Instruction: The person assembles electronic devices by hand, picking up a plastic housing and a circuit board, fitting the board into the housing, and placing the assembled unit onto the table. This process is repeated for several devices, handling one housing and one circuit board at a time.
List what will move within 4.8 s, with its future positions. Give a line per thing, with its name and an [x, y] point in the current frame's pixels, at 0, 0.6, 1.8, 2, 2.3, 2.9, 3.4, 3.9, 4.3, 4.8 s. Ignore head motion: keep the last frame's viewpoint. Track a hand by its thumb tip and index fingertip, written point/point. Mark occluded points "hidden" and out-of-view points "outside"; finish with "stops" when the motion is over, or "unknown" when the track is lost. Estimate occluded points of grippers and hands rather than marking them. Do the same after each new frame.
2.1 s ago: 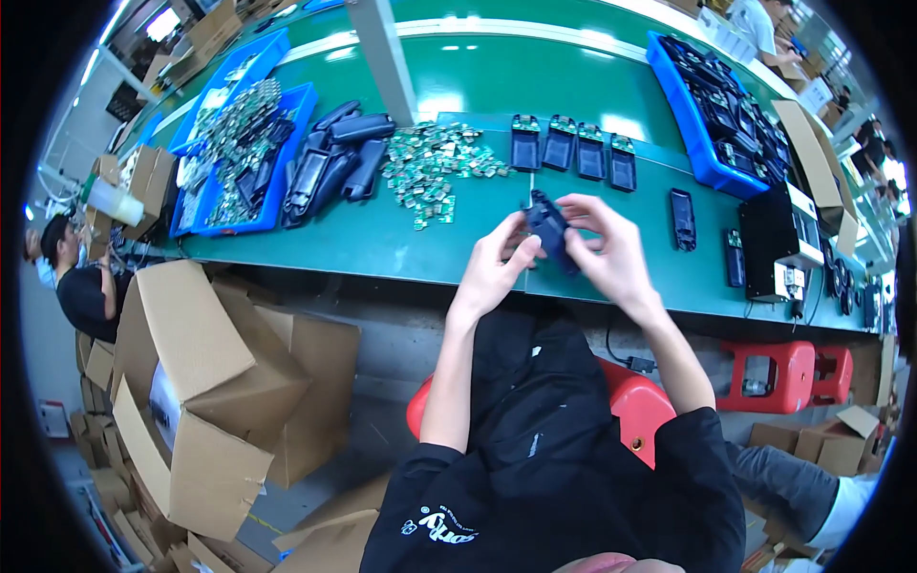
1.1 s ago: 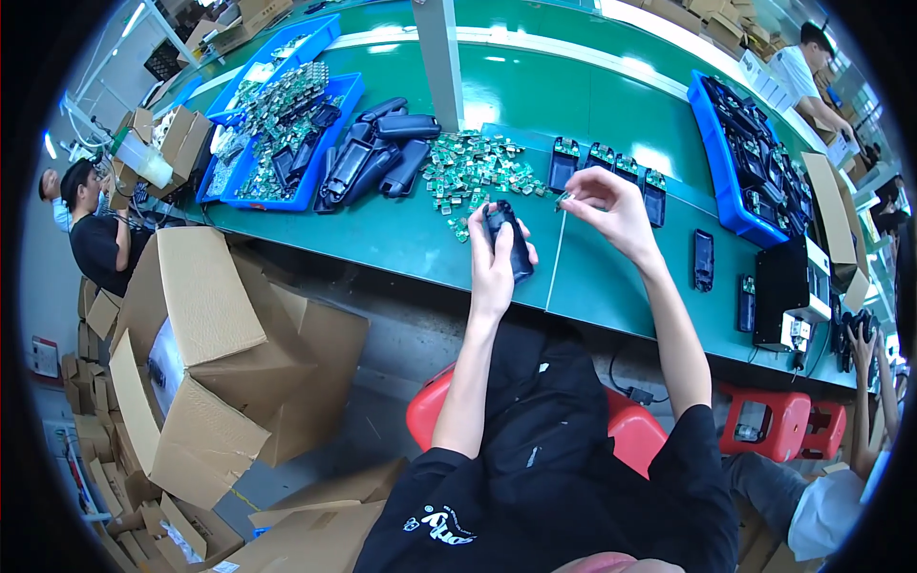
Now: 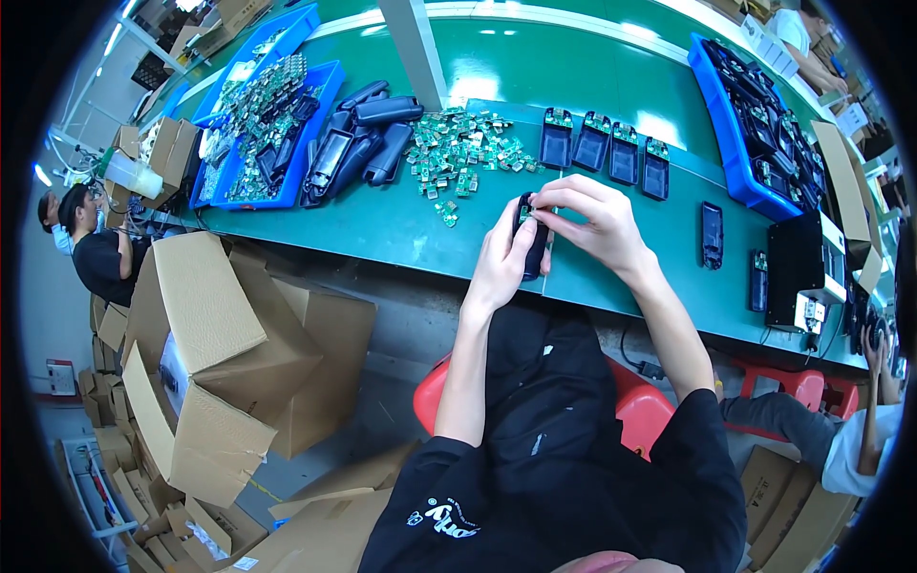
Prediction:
left hand: [533, 218]/[543, 203] [527, 213]/[543, 206] [512, 208]/[539, 205] [510, 207]/[538, 206] [510, 209]/[537, 208] [509, 206]/[540, 205] [513, 206]/[540, 201] [503, 204]/[538, 205] stops
right hand: [544, 216]/[542, 201] [545, 217]/[543, 201] [545, 224]/[526, 195] [540, 223]/[521, 191] [540, 224]/[520, 193] [541, 225]/[522, 195] [536, 226]/[522, 188] stops

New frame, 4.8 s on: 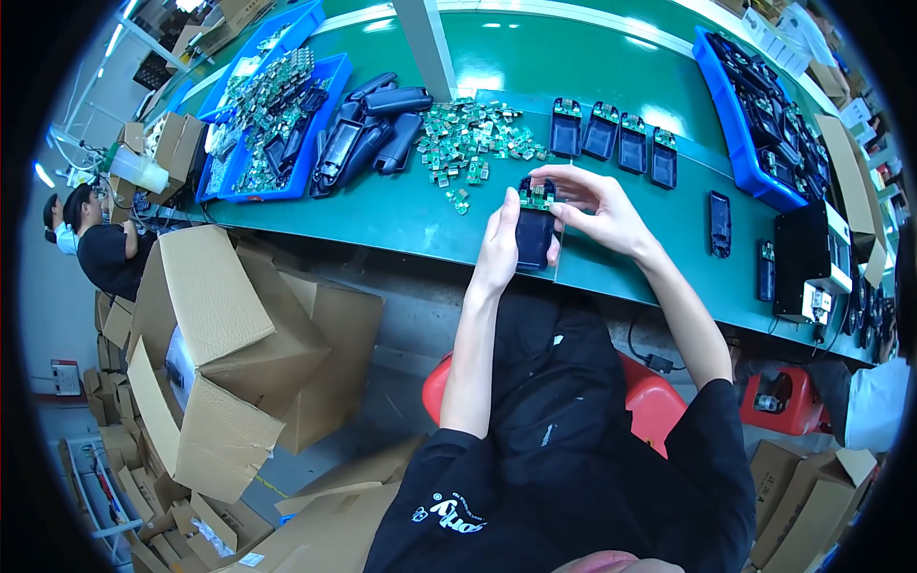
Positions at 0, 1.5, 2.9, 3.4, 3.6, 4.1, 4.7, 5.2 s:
dark plastic housing: [534, 226] [692, 168] stops
dark plastic housing: [719, 225] [719, 225] [455, 210] [481, 199] [508, 195] [534, 213] [534, 216] [527, 216]
small green circuit board: [536, 199] [691, 146] stops
small green circuit board: hidden hidden hidden [525, 159] [544, 169] [524, 187] stops
left hand: [514, 191]/[549, 203] [541, 201]/[564, 192] [467, 197]/[466, 176] [486, 194]/[482, 178] [507, 192]/[510, 176] [539, 204]/[539, 180] [530, 197]/[540, 184] [506, 191]/[535, 184]
right hand: [555, 211]/[537, 173] [694, 159]/[689, 137] [510, 173]/[507, 155] [522, 154]/[519, 147] [553, 170]/[548, 159] [540, 190]/[541, 176] [541, 193]/[541, 180] [541, 201]/[523, 168]

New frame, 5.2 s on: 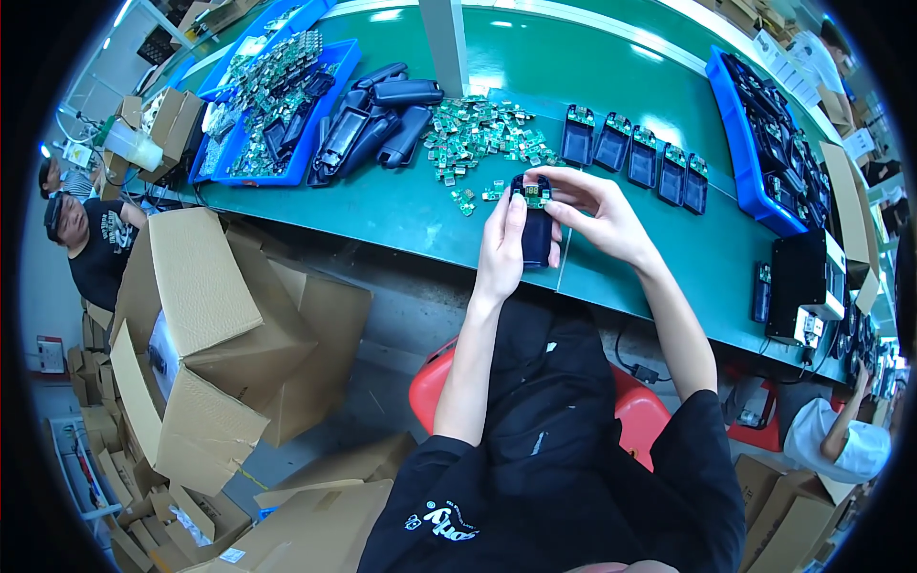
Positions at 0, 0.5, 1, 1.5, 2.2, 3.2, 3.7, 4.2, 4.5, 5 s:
dark plastic housing: [534, 223] [535, 216] [705, 176] [721, 194] stops
dark housing with fitted circuit board: [761, 292] [761, 292] [761, 292] [761, 292] [760, 290] [722, 268] [703, 307] [736, 238] [795, 140] [739, 74]
small green circuit board: [534, 196] [538, 195] [719, 150] [723, 173] stops
left hand: [515, 195]/[544, 191] [526, 193]/[546, 195] [532, 196]/[554, 188] [551, 210]/[565, 208] [564, 223]/[571, 220] [595, 238]/[596, 225] [677, 302]/[687, 265] [642, 264]/[642, 224] [565, 248]/[563, 223] [582, 249]/[580, 235]
right hand: [550, 209]/[534, 173] [545, 207]/[534, 166] [710, 162]/[716, 128] [718, 181]/[718, 159] [751, 292]/[768, 292] [703, 277]/[724, 241] [666, 325]/[690, 267] [711, 251]/[733, 201] [798, 141]/[811, 120] [719, 95]/[729, 60]

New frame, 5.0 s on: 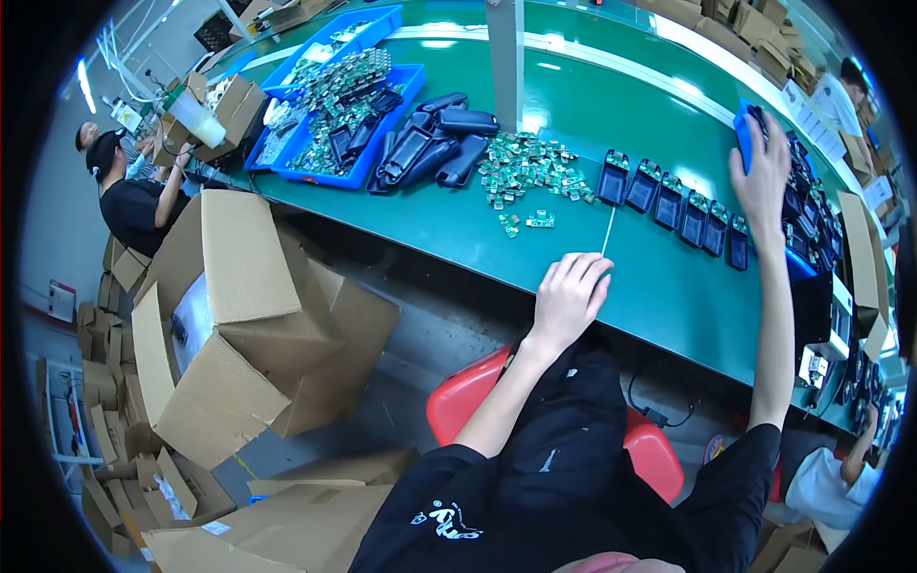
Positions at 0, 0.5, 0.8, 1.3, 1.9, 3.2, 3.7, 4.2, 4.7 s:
dark plastic housing: [403, 155] [403, 155] [406, 151] [400, 146] [520, 235] [585, 257] stops
small green circuit board: [540, 219] [540, 219] [544, 219] [556, 209] [606, 205] [587, 235] stops
left hand: [608, 279]/[608, 266] [395, 157]/[373, 154] [403, 157]/[380, 154] [384, 156]/[373, 148] [507, 202]/[511, 191] [594, 252]/[595, 228] [589, 234]/[599, 232] [585, 234]/[598, 233] [581, 230]/[597, 228]
right hand: [739, 146]/[749, 113] [556, 231]/[554, 203] [547, 225]/[543, 202] [562, 220]/[560, 205] [611, 214]/[607, 194] [598, 237]/[598, 222] [601, 239]/[599, 225] [600, 241]/[600, 229] [601, 236]/[596, 216]

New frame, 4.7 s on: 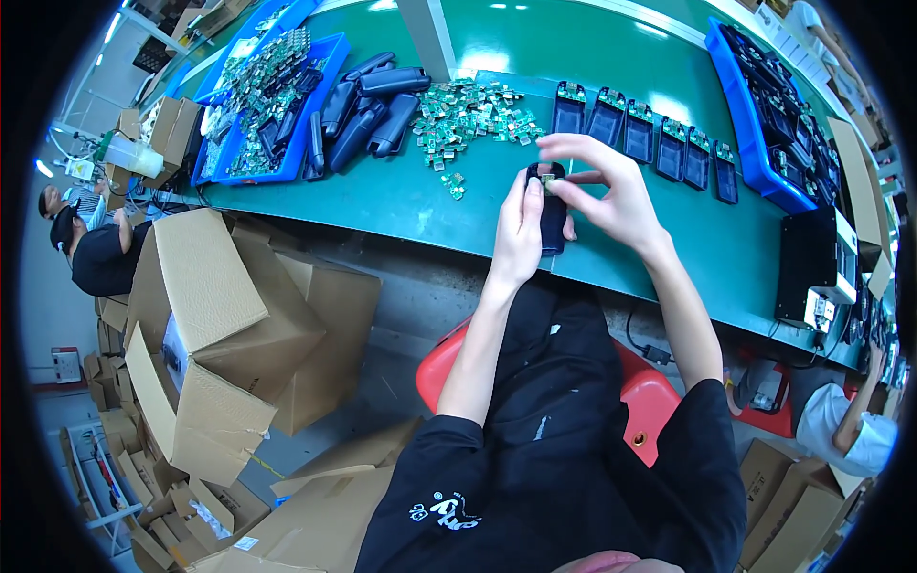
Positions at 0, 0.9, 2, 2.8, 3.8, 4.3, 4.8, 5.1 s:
small green circuit board: [546, 179] [548, 184] [544, 183] [540, 184] [543, 186] [543, 187] [559, 172] [567, 160]
left hand: [535, 180]/[556, 173] [531, 180]/[555, 173] [544, 187]/[559, 171] [540, 188]/[558, 175] [525, 184]/[553, 175] [524, 184]/[552, 178] [536, 189]/[538, 172] [503, 193]/[501, 181]
right hand: [559, 183]/[550, 162] [562, 189]/[541, 160] [560, 186]/[553, 169] [557, 189]/[552, 172] [558, 197]/[538, 160] [557, 197]/[538, 164] [566, 185]/[552, 149] [572, 173]/[562, 139]

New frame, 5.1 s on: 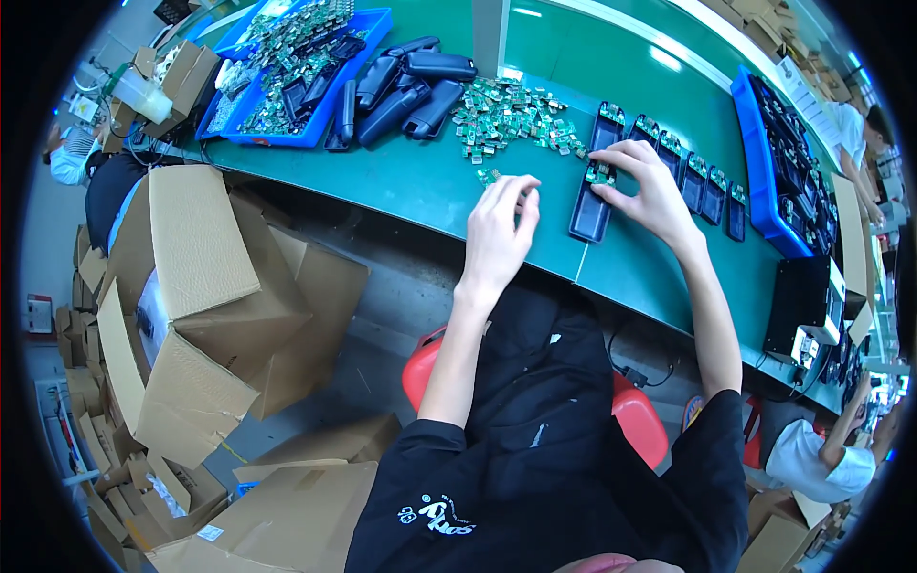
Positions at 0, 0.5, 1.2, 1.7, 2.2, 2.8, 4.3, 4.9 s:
dark plastic housing: [393, 112] [393, 112] [404, 105] [444, 112] [549, 189] [550, 202] [552, 212] [546, 212]
small green circuit board: [600, 175] [591, 151] hidden hidden hidden hidden hidden hidden
small green circuit board: hidden hidden [577, 159] [594, 161] [586, 163] [555, 179] stops
left hand: [537, 196]/[535, 184] [534, 197]/[536, 191] [403, 123]/[387, 95] [475, 140]/[449, 106] [543, 180]/[554, 164] [559, 194]/[565, 179] [547, 182]/[562, 189] [534, 175]/[558, 187]
right hand: [602, 188]/[598, 154] [584, 161]/[587, 140] [586, 155]/[581, 148] [601, 155]/[597, 139] [592, 166]/[591, 149] [571, 184]/[576, 170] [571, 184]/[574, 166] [565, 198]/[548, 161]

